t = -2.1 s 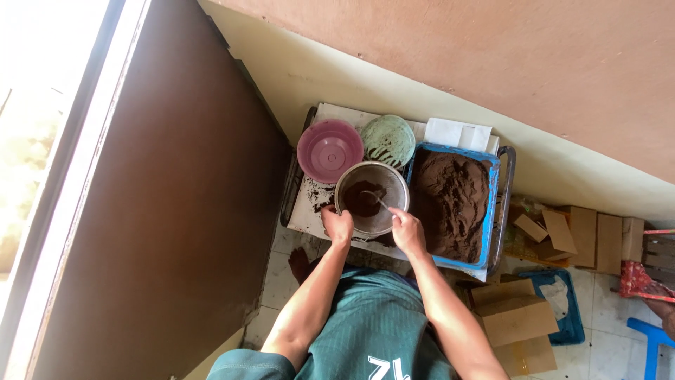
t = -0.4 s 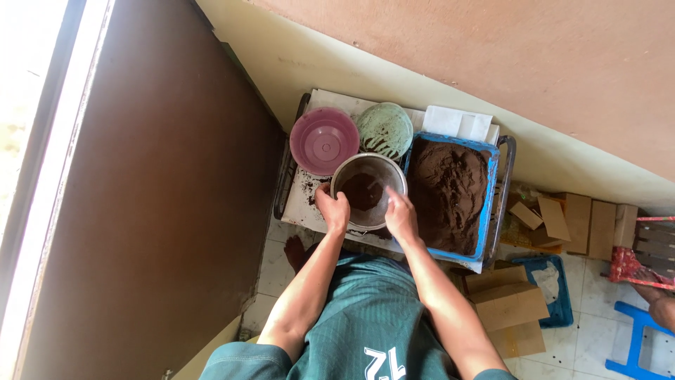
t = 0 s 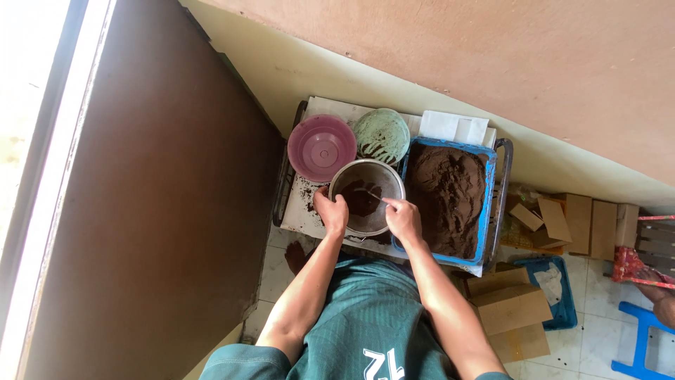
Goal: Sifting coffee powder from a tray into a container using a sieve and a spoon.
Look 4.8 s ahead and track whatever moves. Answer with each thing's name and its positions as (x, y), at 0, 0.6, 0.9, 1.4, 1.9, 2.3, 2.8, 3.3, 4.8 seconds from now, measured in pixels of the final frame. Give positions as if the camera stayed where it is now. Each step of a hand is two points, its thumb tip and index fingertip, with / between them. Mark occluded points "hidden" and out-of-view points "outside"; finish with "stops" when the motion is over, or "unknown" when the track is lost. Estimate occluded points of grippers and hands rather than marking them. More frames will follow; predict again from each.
metal spoon: (371, 194) (381, 187) (378, 190) (370, 192) (391, 185) (374, 195) (369, 197) (375, 191) (387, 179)
left hand: (339, 197)/(327, 187) (340, 198)/(329, 187) (339, 198)/(327, 187) (338, 197)/(330, 188) (337, 202)/(327, 193) (336, 204)/(326, 197) (330, 203)/(321, 195) (344, 206)/(331, 201) (339, 202)/(342, 205)
right hand: (389, 205)/(382, 197) (395, 200)/(386, 192) (393, 200)/(385, 194) (385, 204)/(379, 197) (399, 201)/(395, 193) (387, 209)/(382, 202) (386, 209)/(379, 204) (388, 207)/(383, 200) (397, 201)/(392, 187)

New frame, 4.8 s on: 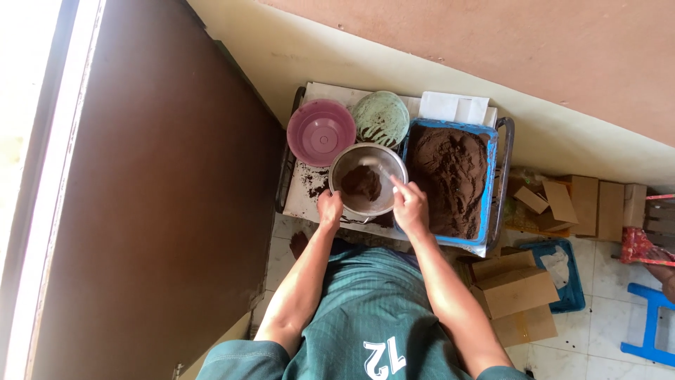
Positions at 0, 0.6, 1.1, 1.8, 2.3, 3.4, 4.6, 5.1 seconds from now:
round metal sieve: (368, 179) (367, 176) (367, 173) (366, 176) (367, 180) (365, 179) (364, 180) (362, 151)
metal spoon: (382, 169) (381, 170) (387, 163) (391, 165) (368, 178) (372, 175) (380, 173) (408, 132)
left hand: (336, 194)/(339, 197) (335, 190)/(338, 190) (336, 188)/(340, 190) (333, 191)/(339, 190) (335, 191)/(339, 194) (333, 191)/(338, 193) (332, 191)/(332, 189) (321, 157)/(321, 158)
right hand: (393, 190)/(387, 177) (393, 190)/(388, 179) (397, 189)/(392, 175) (399, 184)/(393, 173) (386, 195)/(377, 187) (387, 192)/(378, 183) (395, 190)/(390, 182) (433, 165)/(426, 149)

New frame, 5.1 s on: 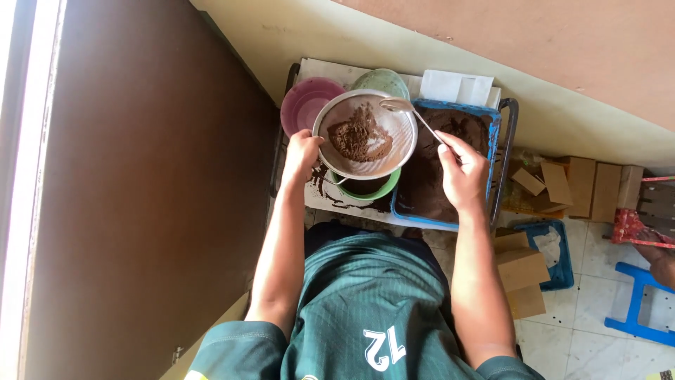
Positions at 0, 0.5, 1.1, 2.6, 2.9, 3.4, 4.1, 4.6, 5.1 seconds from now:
round metal sieve: (365, 134) (371, 154) (369, 161) (366, 172) stops
metal spoon: (416, 115) (394, 158) (394, 168) (380, 162) (368, 176) (374, 168) (372, 174) (383, 185) (360, 164)
left hand: (322, 140)/(322, 141) (334, 158)/(334, 158) (333, 171)/(334, 171) (333, 189)/(332, 189) (336, 189)/(335, 193) (335, 192)/(333, 195) (336, 187)/(329, 186) (334, 189)/(331, 193) (334, 190)/(332, 195)
right hand: (441, 150)/(435, 134) (415, 176)/(408, 169) (412, 187)/(405, 177) (393, 184)/(386, 169) (386, 198)/(376, 184) (393, 191)/(383, 177) (390, 193)/(380, 184) (398, 199)/(392, 193) (374, 173)/(367, 169)

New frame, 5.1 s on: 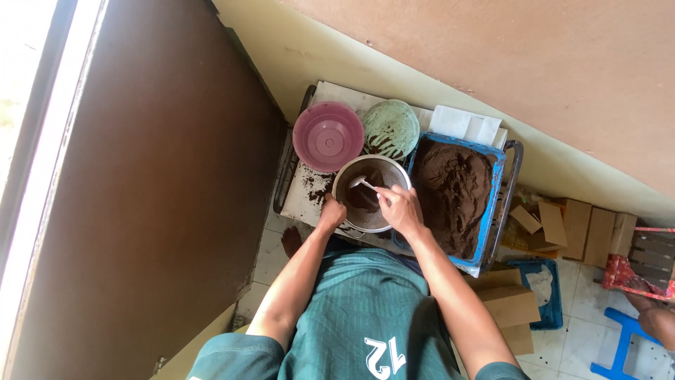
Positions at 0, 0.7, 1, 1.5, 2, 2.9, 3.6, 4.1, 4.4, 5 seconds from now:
metal spoon: (367, 185) (402, 193) (400, 188) (365, 199) (391, 179) (381, 190) (372, 201) (380, 195) (395, 184) (390, 188)
right hand: (380, 195)/(374, 190) (415, 213)/(410, 203) (409, 214)/(407, 196) (384, 217)/(375, 205) (400, 202)/(396, 185) (397, 212)/(389, 198) (391, 212)/(382, 206) (397, 211)/(389, 204) (403, 205)/(398, 192) (399, 207)/(394, 196)

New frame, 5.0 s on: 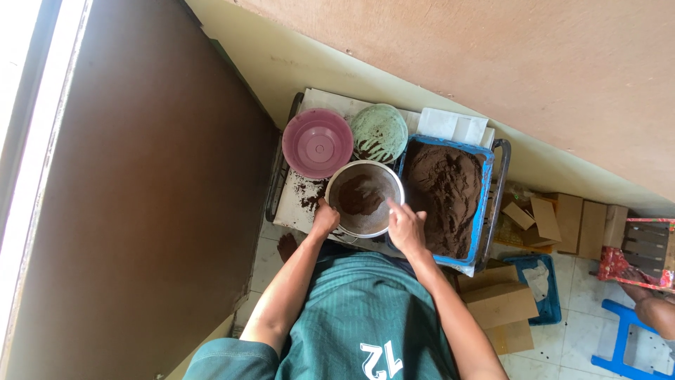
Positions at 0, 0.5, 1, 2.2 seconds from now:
metal spoon: (381, 193) (379, 196) (370, 203) (383, 185)

